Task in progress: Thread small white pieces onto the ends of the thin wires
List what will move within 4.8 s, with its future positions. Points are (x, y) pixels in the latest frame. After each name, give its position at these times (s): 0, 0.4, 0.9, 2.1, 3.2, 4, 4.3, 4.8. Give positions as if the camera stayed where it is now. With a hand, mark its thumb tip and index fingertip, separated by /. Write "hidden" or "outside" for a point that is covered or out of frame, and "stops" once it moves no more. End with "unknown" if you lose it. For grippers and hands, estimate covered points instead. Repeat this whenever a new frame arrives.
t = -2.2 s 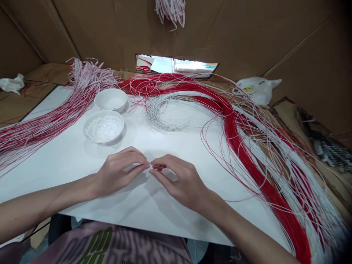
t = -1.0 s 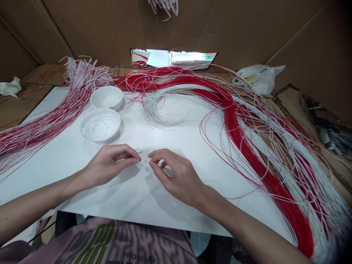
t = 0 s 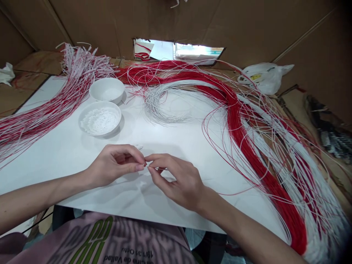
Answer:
thin red wire: (150, 166) (150, 167) (148, 165) (148, 166) (154, 155) (151, 159) (153, 153) (151, 160)
left hand: (144, 168)/(143, 165) (144, 168)/(144, 165) (143, 167)/(144, 164) (144, 168)/(146, 166) (135, 157)/(142, 156) (141, 160)/(146, 155) (139, 153)/(144, 151) (142, 155)/(144, 155)
right hand: (152, 169)/(150, 171) (153, 169)/(147, 170) (152, 169)/(147, 168) (152, 169)/(146, 168) (172, 155)/(162, 152) (154, 158)/(150, 161) (158, 154)/(156, 156) (157, 163)/(154, 164)

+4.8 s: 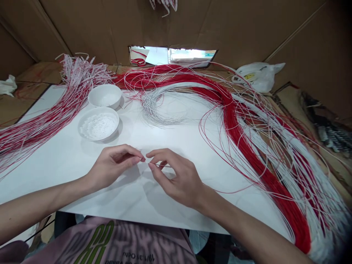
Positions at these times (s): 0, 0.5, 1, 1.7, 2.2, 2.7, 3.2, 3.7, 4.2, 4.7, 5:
thin red wire: (149, 162) (148, 166) (148, 167) (148, 169) (147, 169) (144, 166) (150, 161) (152, 152) (150, 155) (148, 163) (148, 164)
small white piece: (144, 159) (144, 163) (144, 164) (145, 168) (145, 167) hidden hidden hidden hidden hidden hidden
small white piece: hidden hidden hidden hidden hidden hidden hidden hidden (134, 150) (143, 161) (144, 163)
left hand: (140, 158)/(142, 158) (141, 164)/(142, 162) (141, 165)/(142, 163) (143, 169)/(143, 166) (142, 169)/(144, 167) (140, 167)/(144, 166) (136, 160)/(140, 160) (130, 151)/(135, 149) (131, 150)/(135, 150) (141, 162)/(141, 159) (141, 164)/(142, 162)
right hand: (154, 165)/(151, 166) (153, 169)/(149, 172) (154, 170)/(150, 173) (152, 173)/(148, 175) (151, 171)/(145, 174) (149, 170)/(142, 168) (152, 165)/(148, 159) (158, 153)/(153, 155) (155, 157)/(154, 159) (153, 167)/(150, 171) (153, 168)/(149, 171)

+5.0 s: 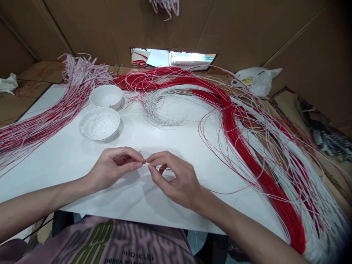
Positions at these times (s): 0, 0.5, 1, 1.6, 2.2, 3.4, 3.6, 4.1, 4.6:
right hand: (154, 167)/(150, 171) (152, 169)/(146, 172) (152, 169)/(147, 173) (149, 167)/(144, 166) (149, 165)/(146, 165) (154, 167)/(150, 168) (153, 169)/(150, 170) stops

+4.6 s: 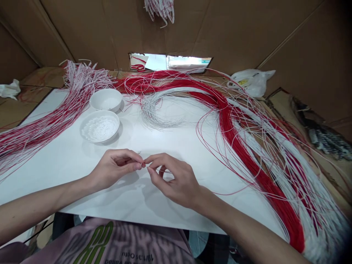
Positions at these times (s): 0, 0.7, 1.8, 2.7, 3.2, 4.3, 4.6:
thin red wire: (148, 166) (146, 168) (149, 156) (151, 156) (150, 160) (147, 167) (146, 167)
small white piece: hidden hidden hidden (138, 149) (144, 159) (144, 167) (145, 167)
left hand: (141, 165)/(143, 162) (142, 168)/(143, 166) (135, 157)/(135, 157) (136, 149)/(141, 149) (141, 159)/(142, 158) (143, 168)/(143, 165) (143, 169)/(144, 167)
right hand: (153, 169)/(150, 172) (150, 171)/(147, 174) (167, 163)/(156, 158) (156, 157)/(154, 160) (154, 163)/(149, 163) (151, 170)/(147, 172) (151, 170)/(146, 172)

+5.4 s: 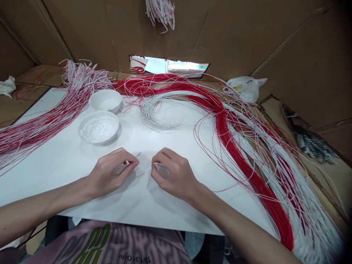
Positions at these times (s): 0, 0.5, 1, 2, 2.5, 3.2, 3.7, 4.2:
thin red wire: (149, 163) (148, 161) (149, 158) (147, 166) (147, 167) (145, 170) (143, 168) (147, 162)
small white piece: hidden hidden (134, 156) (141, 164) (142, 167) (142, 170) (141, 168) hidden
left hand: (134, 164)/(138, 165) (134, 162)/(137, 162) (131, 157)/(133, 154) (140, 166)/(138, 164) (140, 168)/(139, 166) (141, 171)/(141, 168) (140, 169)/(141, 168) (134, 163)/(136, 161)
right hand: (156, 163)/(153, 166) (157, 165)/(152, 158) (154, 160)/(150, 161) (152, 169)/(148, 173) (153, 170)/(148, 175) (149, 173)/(144, 175) (148, 170)/(143, 171) (159, 164)/(153, 165)

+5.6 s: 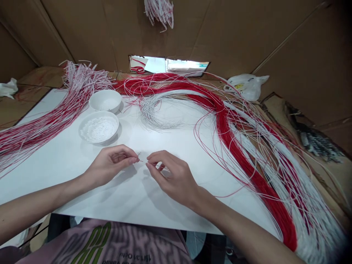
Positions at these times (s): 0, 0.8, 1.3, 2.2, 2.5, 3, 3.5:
thin red wire: (147, 163) (146, 166) (146, 166) (145, 168) stops
small white piece: (138, 158) (140, 164) (141, 165) (141, 168) stops
left hand: (138, 159)/(137, 158) (138, 166)/(138, 163) (138, 166)/(139, 165) (136, 171)/(141, 166) stops
right hand: (151, 164)/(148, 165) (150, 169)/(148, 172) (150, 170)/(148, 174) (149, 171)/(145, 174) (148, 172)/(145, 174) stops

